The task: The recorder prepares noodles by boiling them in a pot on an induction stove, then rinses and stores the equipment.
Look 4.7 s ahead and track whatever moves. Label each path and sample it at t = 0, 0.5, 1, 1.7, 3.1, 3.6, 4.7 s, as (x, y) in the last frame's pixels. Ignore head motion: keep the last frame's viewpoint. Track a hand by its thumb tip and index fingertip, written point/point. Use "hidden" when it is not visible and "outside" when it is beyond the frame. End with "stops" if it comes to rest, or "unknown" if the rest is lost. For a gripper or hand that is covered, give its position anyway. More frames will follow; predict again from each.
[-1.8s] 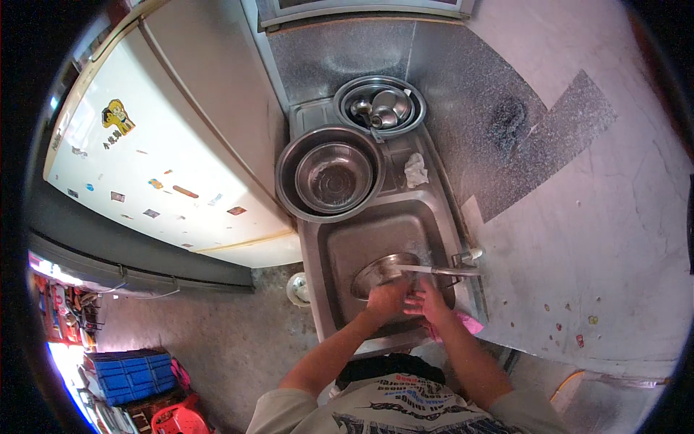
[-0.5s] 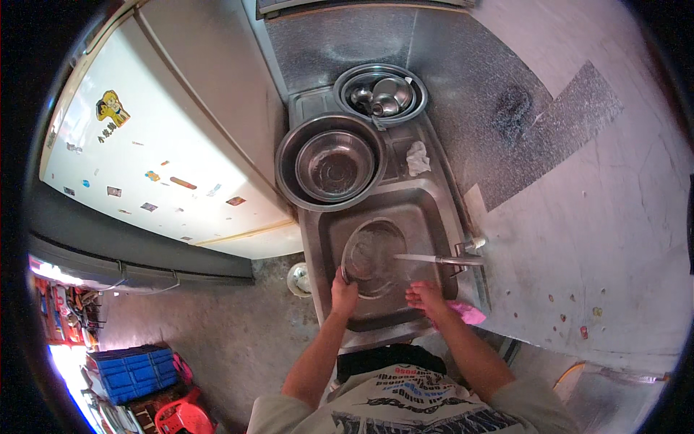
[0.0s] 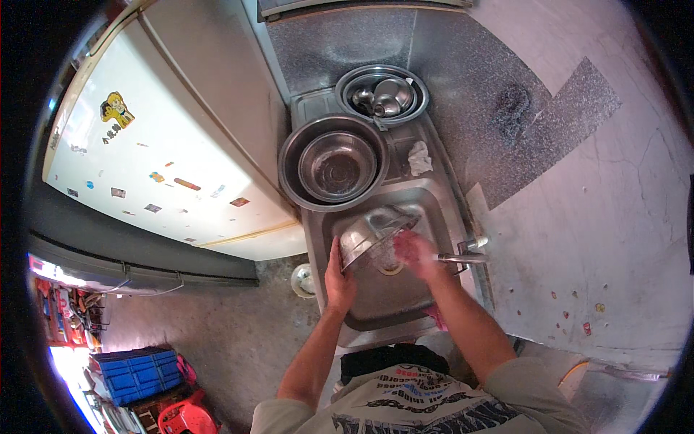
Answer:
stainless steel mixing bowl: (374, 234) (377, 237) (370, 242) (353, 248) hidden hidden hidden
left hand: (341, 274)/(333, 241) (341, 269)/(333, 235) (337, 272)/(325, 240) (330, 279)/(324, 258) (401, 306)/(399, 300) (422, 427)/(426, 423) (410, 412)/(413, 406)
right hand: (402, 240)/(394, 239) (440, 281)/(433, 277) (457, 280)/(452, 270) (408, 290)/(407, 285) (424, 407)/(427, 402) outside outside

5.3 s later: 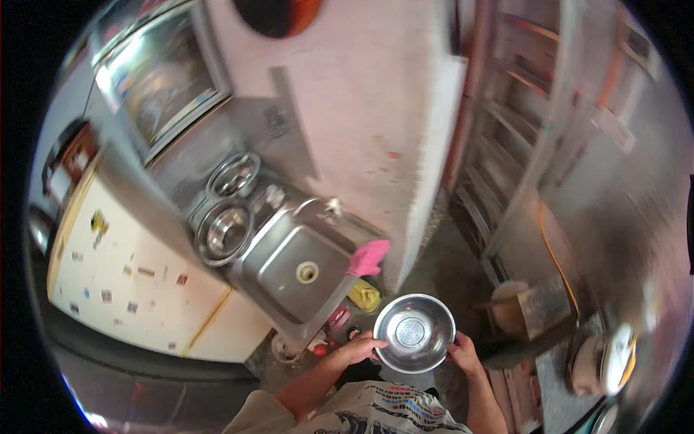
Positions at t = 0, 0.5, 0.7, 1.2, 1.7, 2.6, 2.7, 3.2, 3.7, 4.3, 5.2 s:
perforated steel strainer bowl: (413, 333) (310, 272) (294, 263) (304, 258) (305, 262) (300, 258) (299, 258) (294, 253) (293, 237) (288, 243) (231, 224)
left hand: (388, 342)/(394, 332) (314, 307)/(311, 300) (300, 291)/(297, 287) (310, 284)/(311, 283) (317, 292)/(315, 291) (317, 283)/(316, 283) (315, 284)/(314, 283) (311, 278)/(309, 275) (297, 265)/(287, 247) (288, 274)/(277, 256) (231, 246)/(229, 251)
right hand: (448, 343)/(446, 339) (356, 233)/(353, 246) (356, 212)/(346, 226) (343, 232)/(343, 240) (302, 248)/(297, 247) (313, 282)/(312, 282) (319, 273)/(318, 272) (312, 272)/(309, 275) (341, 254)/(338, 258) (353, 227)/(347, 226) (361, 252)/(356, 251)

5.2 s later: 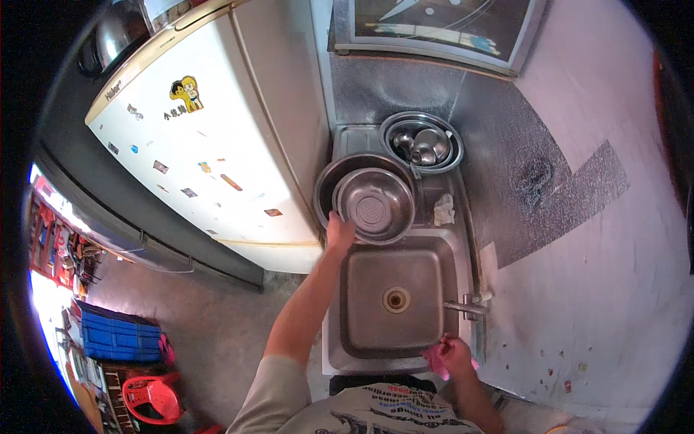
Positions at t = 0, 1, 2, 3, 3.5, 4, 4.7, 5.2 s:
stainless steel mixing bowl: hidden hidden hidden (369, 216) (371, 317) (397, 291) (392, 280) (401, 287)
left hand: (351, 220)/(344, 216) (335, 201)/(327, 189) (336, 199)/(321, 193) (338, 215)/(334, 211) (371, 336)/(376, 334) (355, 345)/(342, 326) (322, 384)/(319, 377) (303, 414)/(303, 410)
right hand: (449, 340)/(447, 335) (445, 352)/(441, 347) (446, 353)/(440, 351) (434, 336)/(429, 331) (417, 308)/(403, 308) (436, 315)/(432, 293) (420, 308)/(420, 290) (425, 295)/(427, 283)

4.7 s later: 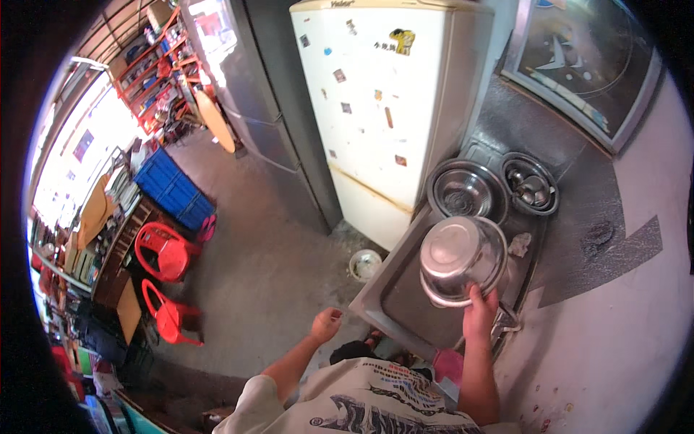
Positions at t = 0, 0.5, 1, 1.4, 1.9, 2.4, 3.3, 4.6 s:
stainless steel mixing bowl: (463, 259) (457, 275) (468, 247) (510, 131) (504, 55) (517, 50) outside outside
left hand: (338, 321)/(339, 315) (293, 341)/(294, 339) (273, 265)/(274, 265) (278, 142)/(281, 137) outside outside outside outside
right hand: (473, 288)/(480, 276) (480, 285)/(485, 280) (497, 256)/(494, 255) (549, 167)/(547, 160) (553, 82)/(558, 72) (554, 70)/(565, 63) outside outside

